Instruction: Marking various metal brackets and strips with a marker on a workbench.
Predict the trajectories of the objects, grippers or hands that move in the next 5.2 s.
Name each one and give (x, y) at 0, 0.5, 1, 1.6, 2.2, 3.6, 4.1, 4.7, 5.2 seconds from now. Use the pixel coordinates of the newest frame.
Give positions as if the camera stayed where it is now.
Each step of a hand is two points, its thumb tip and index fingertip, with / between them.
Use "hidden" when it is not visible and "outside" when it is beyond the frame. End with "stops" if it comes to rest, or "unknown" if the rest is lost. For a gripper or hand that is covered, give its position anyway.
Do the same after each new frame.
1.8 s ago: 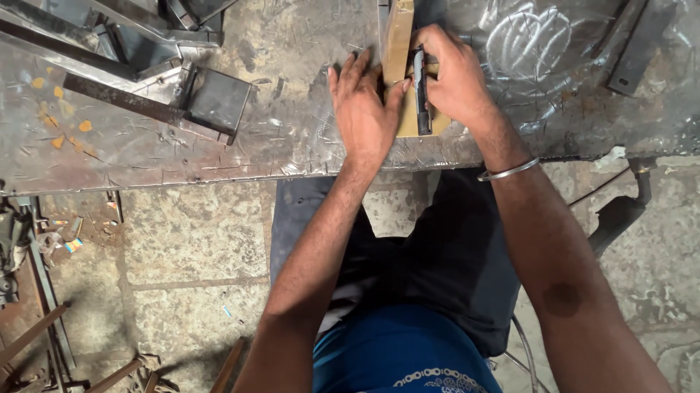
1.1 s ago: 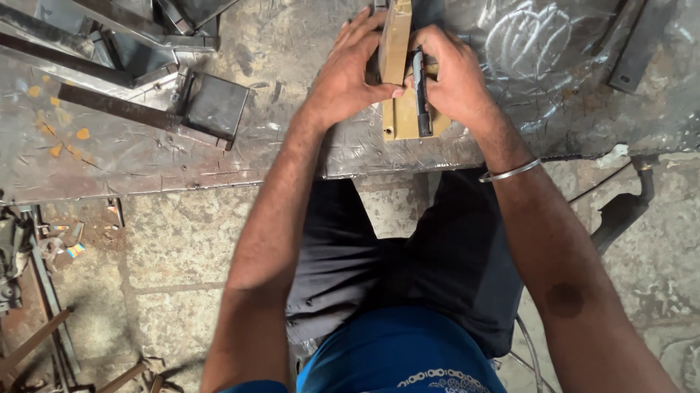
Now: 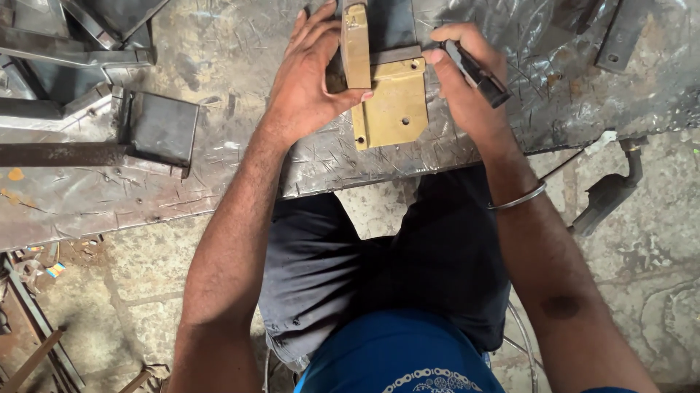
black marker pen: (477, 74) (497, 33) (492, 21) (475, 22) (473, 22) (503, 7) (497, 3) (487, 17) (484, 23)
yellow metal bracket: (383, 92) (380, 91) (382, 93) (380, 94) (379, 94) (379, 87) (373, 85) (190, 105) (164, 96)
left hand: (370, 96)/(353, 32) (370, 97)/(353, 39) (371, 97)/(353, 33) (370, 98)/(353, 40) (370, 98)/(352, 37) (369, 93)/(351, 28) (367, 77)/(323, 38) (167, 94)/(134, 99) (189, 99)/(99, 95)
right hand: (430, 51)/(435, 37) (452, 31)/(445, 26) (444, 45)/(443, 29) (436, 47)/(433, 41) (433, 47)/(431, 41) (456, 16)/(456, 3) outside outside outside

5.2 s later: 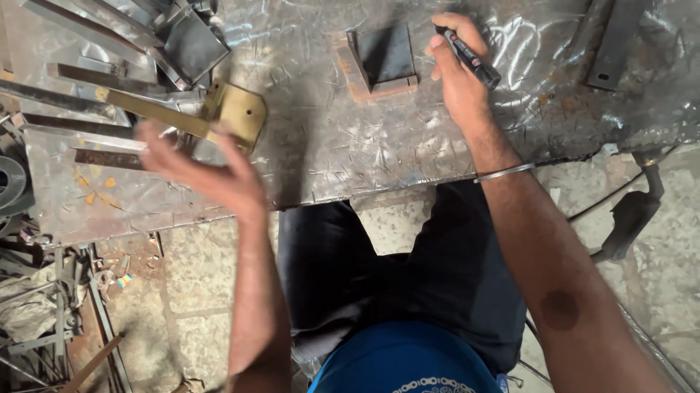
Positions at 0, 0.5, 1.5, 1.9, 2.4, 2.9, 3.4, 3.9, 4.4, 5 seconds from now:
black marker pen: (468, 57) (468, 54) (496, 47) (478, 48) (466, 52) (465, 48) outside hidden hidden (382, 39)
gray steel bracket: (381, 62) (364, 103) (345, 135) (339, 137) (311, 88) (270, 60) (222, 27) stops
gray steel bracket: hidden hidden hidden hidden hidden hidden hidden outside (527, 8) (378, 73)
left hand: (228, 118)/(169, 113) (336, 81)/(317, 63) (331, 90)/(326, 89) (328, 94)/(328, 84) (286, 55)/(273, 49) unknown
right hand: (436, 37)/(435, 18) (436, 31)/(437, 18) (450, 30)/(455, 32) (436, 30)/(440, 30) (430, 37)/(431, 22) (437, 37)/(440, 21) outside outside outside (336, 28)/(357, 20)

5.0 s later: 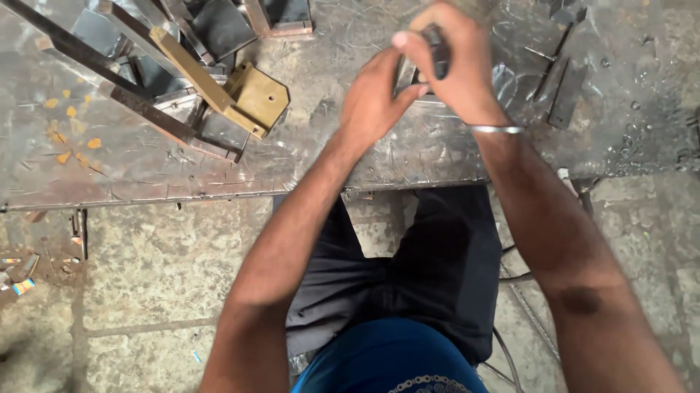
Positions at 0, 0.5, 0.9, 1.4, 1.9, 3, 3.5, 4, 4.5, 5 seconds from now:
black marker pen: (437, 51) (444, 133) (439, 131) (472, 125) (458, 151) (432, 126) (474, 131) (445, 139) (413, 132) (419, 135)
yellow metal bracket: (238, 96) (238, 96) (238, 96) (326, 155) (408, 138) (404, 128) (406, 135) stops
left hand: (419, 86)/(397, 43) (420, 87)/(399, 63) (206, 108)/(146, 99) (284, 108)/(276, 115) (398, 123)/(381, 107) (402, 114)/(379, 68) (393, 131)/(374, 100) (389, 130)/(372, 111) (389, 127)/(371, 107) (387, 129)/(368, 102)
right hand: (402, 35)/(417, 33) (428, 118)/(444, 94) (421, 122)/(434, 101) (459, 100)/(468, 92) (434, 139)/(445, 113) (415, 122)/(424, 95) (442, 116)/(456, 100) (434, 122)/(446, 105) (398, 126)/(407, 102) (401, 128)/(410, 100)

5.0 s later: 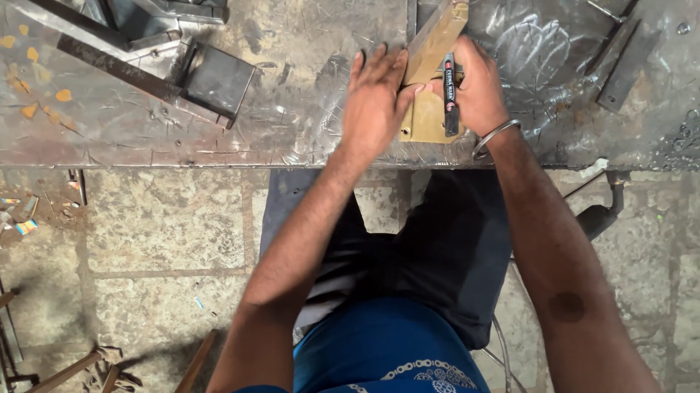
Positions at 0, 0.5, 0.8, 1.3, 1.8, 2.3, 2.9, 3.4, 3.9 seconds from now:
black marker pen: (451, 94) (443, 92) (452, 96) (454, 98) (451, 98) (452, 97) (449, 100) (440, 103) (443, 100)
gray steel bracket: (443, 31) (452, 34) (458, 34) (459, 37) (458, 42) (440, 39) (435, 40) (434, 42) (433, 31)
left hand: (416, 84)/(397, 48) (422, 102)/(414, 36) (424, 101)/(413, 36) (427, 99)/(418, 40) (425, 101)/(415, 42) (426, 102)/(412, 39) (426, 102)/(412, 43) (426, 102)/(413, 42) (430, 93)/(404, 67)
right hand: (432, 84)/(447, 51) (433, 84)/(448, 53) (444, 85)/(458, 55) (445, 85)/(458, 59) (445, 85)/(459, 63) (443, 88)/(461, 59) (443, 90)/(454, 59) (439, 83)/(449, 58) (437, 83)/(446, 52)

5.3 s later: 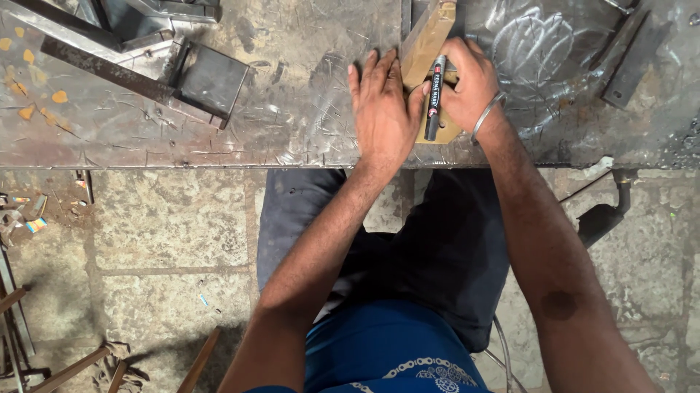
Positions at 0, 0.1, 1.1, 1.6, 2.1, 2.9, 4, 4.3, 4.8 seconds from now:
black marker pen: (435, 97) (435, 96) (440, 94) (529, 44) (544, 53) (528, 59) stops
gray steel bracket: (435, 29) (437, 27) (453, 25) (452, 41) (449, 44) (449, 47) (449, 48) (448, 47) (448, 38)
left hand: (426, 86)/(396, 57) (425, 89)/(393, 64) (418, 91)/(420, 36) (415, 95)/(416, 46) stops
right hand: (427, 80)/(440, 57) (428, 80)/(440, 56) (428, 77)/(442, 51) (520, 43)/(508, 43) (490, 67)/(492, 60) (476, 74)/(480, 69) (475, 72)/(480, 69) (477, 63)/(482, 59) (495, 33)/(492, 22)

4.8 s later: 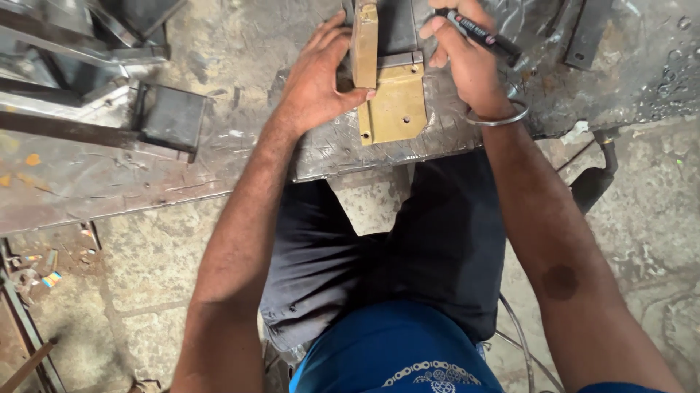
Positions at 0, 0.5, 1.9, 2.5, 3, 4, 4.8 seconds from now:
black marker pen: (478, 35) (458, 56) (353, 149) (450, 117) (425, 98) (426, 92) (430, 91)
yellow metal bracket: (385, 93) (367, 96) (379, 33) stops
gray steel bracket: (393, 33) (386, 29) (393, 89) (376, 98) (377, 104) (385, 99) (387, 102)
left hand: (371, 97)/(361, 46) (362, 69)/(330, 45) (353, 60)/(344, 29) (365, 79)/(348, 30) (364, 95)/(337, 32) (364, 88)/(340, 60) (363, 88)/(341, 61)
right hand: (438, 19)/(433, 8) (418, 46)/(417, 30) (375, 125)/(376, 108) (419, 88)/(437, 60) (399, 83)/(409, 49) stops

